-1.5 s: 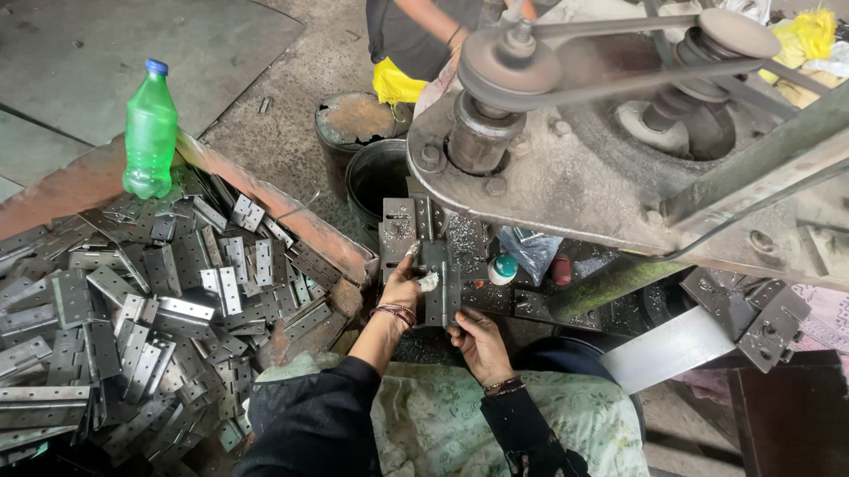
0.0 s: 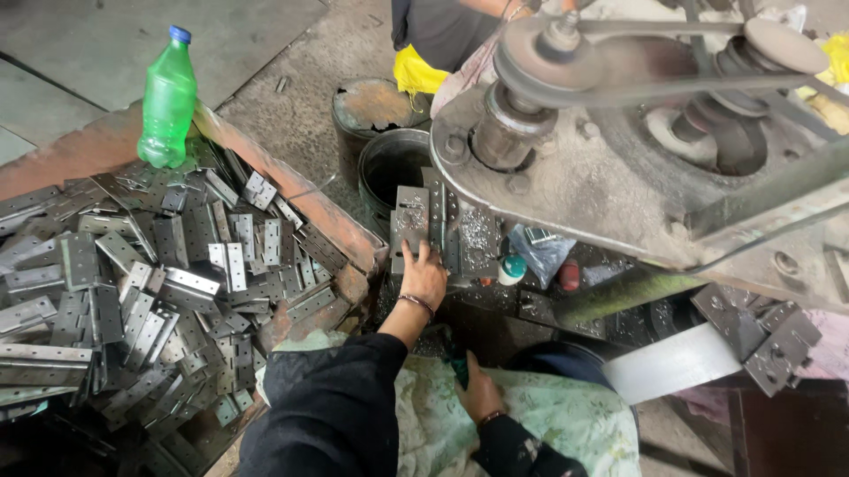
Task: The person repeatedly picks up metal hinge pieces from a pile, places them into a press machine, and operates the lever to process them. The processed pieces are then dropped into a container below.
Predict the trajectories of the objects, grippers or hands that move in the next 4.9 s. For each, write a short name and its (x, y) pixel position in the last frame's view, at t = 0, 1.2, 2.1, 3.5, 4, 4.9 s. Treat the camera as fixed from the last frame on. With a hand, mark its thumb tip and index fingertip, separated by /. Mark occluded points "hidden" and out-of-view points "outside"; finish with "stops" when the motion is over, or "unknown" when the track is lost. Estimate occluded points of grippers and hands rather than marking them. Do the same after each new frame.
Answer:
steel butt hinge: (439, 236) (436, 227) (436, 214) (441, 269) (469, 268) (438, 244)
bent lever with green wrapped handle: (459, 370) (461, 364) (464, 349) (460, 347) (475, 357) (469, 343)
left hand: (441, 272)/(433, 265) (435, 251)/(431, 237) (433, 243)/(430, 231) (433, 300)/(432, 287) (438, 271)/(439, 257) (433, 272)/(427, 266)
right hand: (453, 380)/(469, 346) (455, 380)/(470, 346) (459, 365)/(474, 333) (457, 364)/(474, 329) (487, 278)/(492, 266) (462, 354)/(472, 321)

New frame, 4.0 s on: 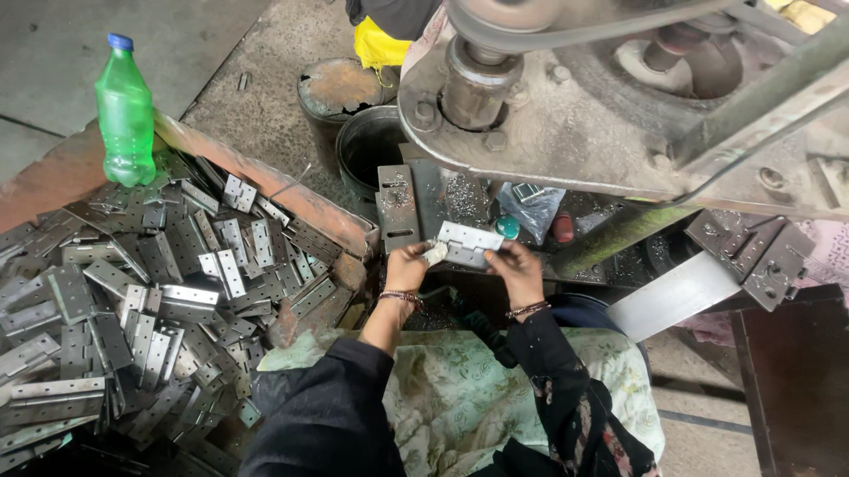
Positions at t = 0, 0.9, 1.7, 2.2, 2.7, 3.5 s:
steel butt hinge: (468, 245) (434, 225) (433, 207) (430, 194) stops
bent lever with green wrapped handle: (486, 333) (477, 320) (477, 324) (482, 314) (491, 330) (478, 328)
slotted steel jig plate: (398, 208) (398, 208) (396, 203) (400, 189) (401, 192) (402, 196)
left hand: (437, 252)/(437, 238) (433, 254)/(427, 249) (428, 234)/(426, 226) (433, 227)/(432, 215) (450, 235)/(444, 236) (437, 235)/(434, 218)
right hand: (487, 252)/(490, 240) (472, 331)/(478, 297) (474, 342)/(485, 311) (476, 331)/(488, 306) (487, 347)/(504, 329) (474, 339)/(487, 313)

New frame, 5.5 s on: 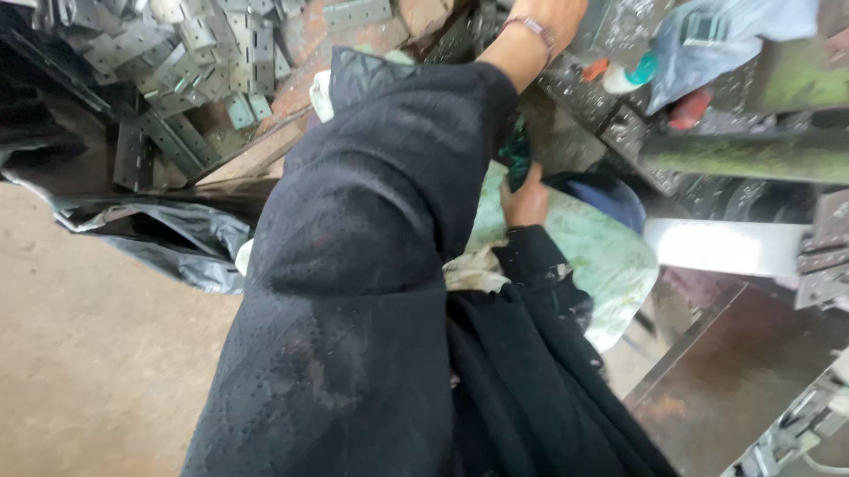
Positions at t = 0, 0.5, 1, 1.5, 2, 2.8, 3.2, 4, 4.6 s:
steel butt hinge: hidden outside outside (285, 11) hidden hidden hidden hidden hidden
bent lever with green wrapped handle: (516, 156) (515, 168) (525, 148) (543, 131) (550, 144) (540, 141) (538, 146) (558, 156) (558, 156)
left hand: (568, 16)/(572, 4) (558, 21)/(557, 1) outside (279, 7)/outside outside (334, 50)/(321, 24) (255, 56)/(236, 12) outside unknown
right hand: (504, 182)/(537, 164) (503, 183)/(532, 163) (513, 171)/(543, 148) (530, 158)/(558, 133) (531, 167)/(559, 136) (530, 166)/(554, 150) (525, 169)/(549, 153) (369, 218)/(366, 201) (591, 184)/(595, 153)

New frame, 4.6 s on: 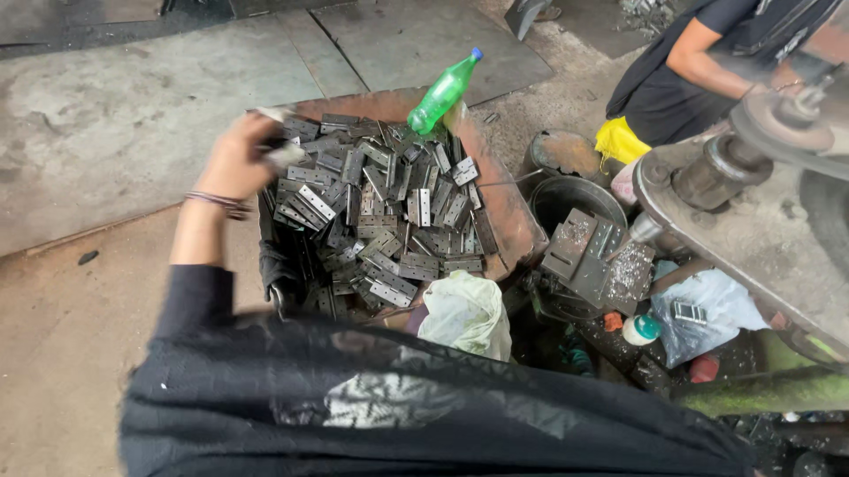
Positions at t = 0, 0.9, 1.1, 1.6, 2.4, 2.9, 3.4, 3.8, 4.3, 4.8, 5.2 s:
steel butt hinge: hidden hidden hidden hidden (420, 242) (564, 294) (570, 294) (563, 289) (569, 281) (573, 272) (580, 263)
bent lever with green wrapped handle: (574, 355) (574, 355) (574, 355) (559, 369) (559, 368) (556, 373) (556, 372) (550, 369) (537, 381) (546, 380) (536, 388)
left hand: (304, 153)/(288, 126) (411, 283)/(421, 272) (393, 293)/(406, 281) (378, 298)/(398, 290) (416, 257)/(416, 232) (557, 319)/(570, 292) (549, 319)/(561, 308) (549, 320)/(557, 304) (554, 317)/(558, 302) (554, 298)/(550, 292) (561, 293)/(560, 286)
right hand: (589, 361)/(593, 347) (493, 414)/(479, 391) (546, 402)/(538, 384) (565, 397)/(569, 376) (546, 399)/(565, 366) (542, 397)/(562, 363) (541, 390)/(561, 361) (536, 388)/(560, 359) (523, 406)/(550, 382) (532, 401)/(558, 379) (522, 409)/(551, 389)

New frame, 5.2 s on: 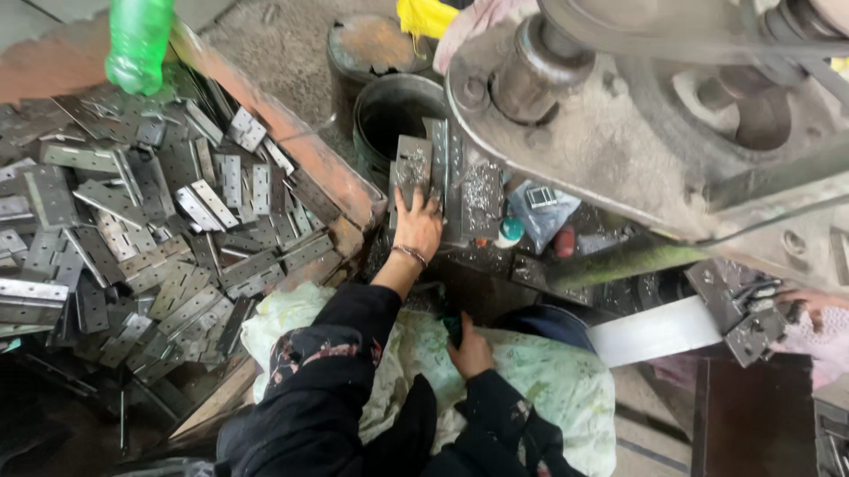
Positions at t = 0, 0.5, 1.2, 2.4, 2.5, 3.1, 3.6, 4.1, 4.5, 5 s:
steel butt hinge: (443, 179) (446, 187) (447, 193) (470, 257) (483, 251) (447, 238) (442, 226) (443, 210) (444, 193) (444, 176)
bent lever with green wrapped handle: (452, 326) (450, 343) (453, 325) (471, 326) (471, 326) (466, 324) (462, 321) (450, 340) (462, 328) (464, 322)
left hand: (438, 223)/(434, 212) (441, 218)/(437, 203) (440, 211)/(435, 198) (437, 251)/(445, 238) (447, 245)/(457, 233) (426, 237)/(427, 219) (438, 253)/(435, 237) (438, 239)/(434, 225) (441, 224)/(437, 211) (437, 212)/(435, 198)
right hand: (448, 347)/(466, 313) (444, 348)/(463, 318) (447, 344)/(466, 313) (485, 282)/(493, 268) (492, 273)/(497, 263) (454, 271)/(452, 242) (456, 342)/(470, 299) (446, 348)/(464, 317) (457, 346)/(474, 314) (458, 343)/(475, 311)

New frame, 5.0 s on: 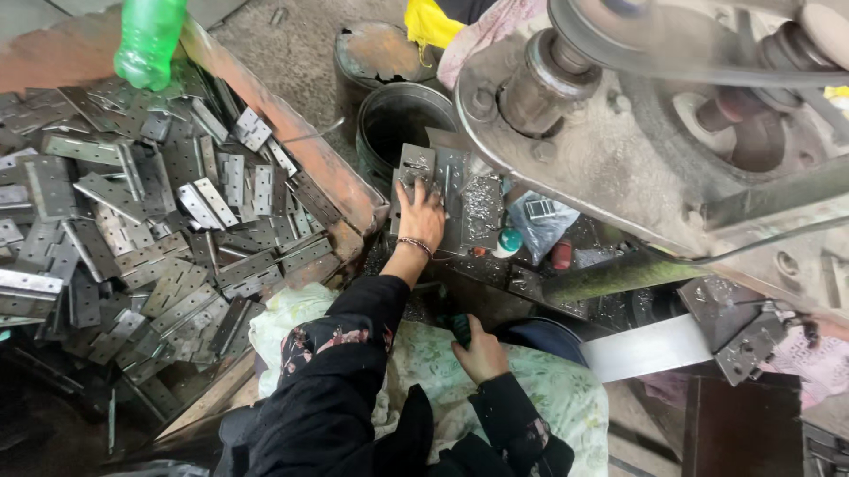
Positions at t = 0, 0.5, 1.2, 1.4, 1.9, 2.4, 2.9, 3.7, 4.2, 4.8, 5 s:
steel butt hinge: (446, 183) (452, 186) (447, 195) (308, 225) hidden hidden hidden hidden hidden hidden hidden
steel butt hinge: hidden hidden hidden hidden (230, 304) (365, 207) (446, 222) (446, 195) (445, 179) (447, 182) (448, 190)
bent lever with green wrapped handle: (460, 329) (462, 337) (475, 316) (475, 312) (471, 310) (461, 325) (461, 322) (461, 329) (460, 331) (461, 328) (451, 340)
left hand: (438, 217)/(436, 204) (444, 230)/(445, 209) (425, 213)/(421, 191) (314, 232)/(311, 207) (257, 307)/(254, 290) (364, 218)/(355, 185) (445, 242)/(439, 226) (443, 233)/(438, 223) (440, 227)/(437, 214) (444, 223)/(439, 212) (442, 215)/(439, 201)
right hand: (454, 349)/(471, 317) (455, 346)/(473, 314) (470, 337)/(487, 308) (473, 331)/(488, 302) (470, 332)/(484, 308) (454, 338)/(470, 310) (453, 338)/(471, 308) (454, 347)/(471, 318) (453, 348)/(470, 320) (454, 346)/(472, 318) (443, 345)/(462, 318)

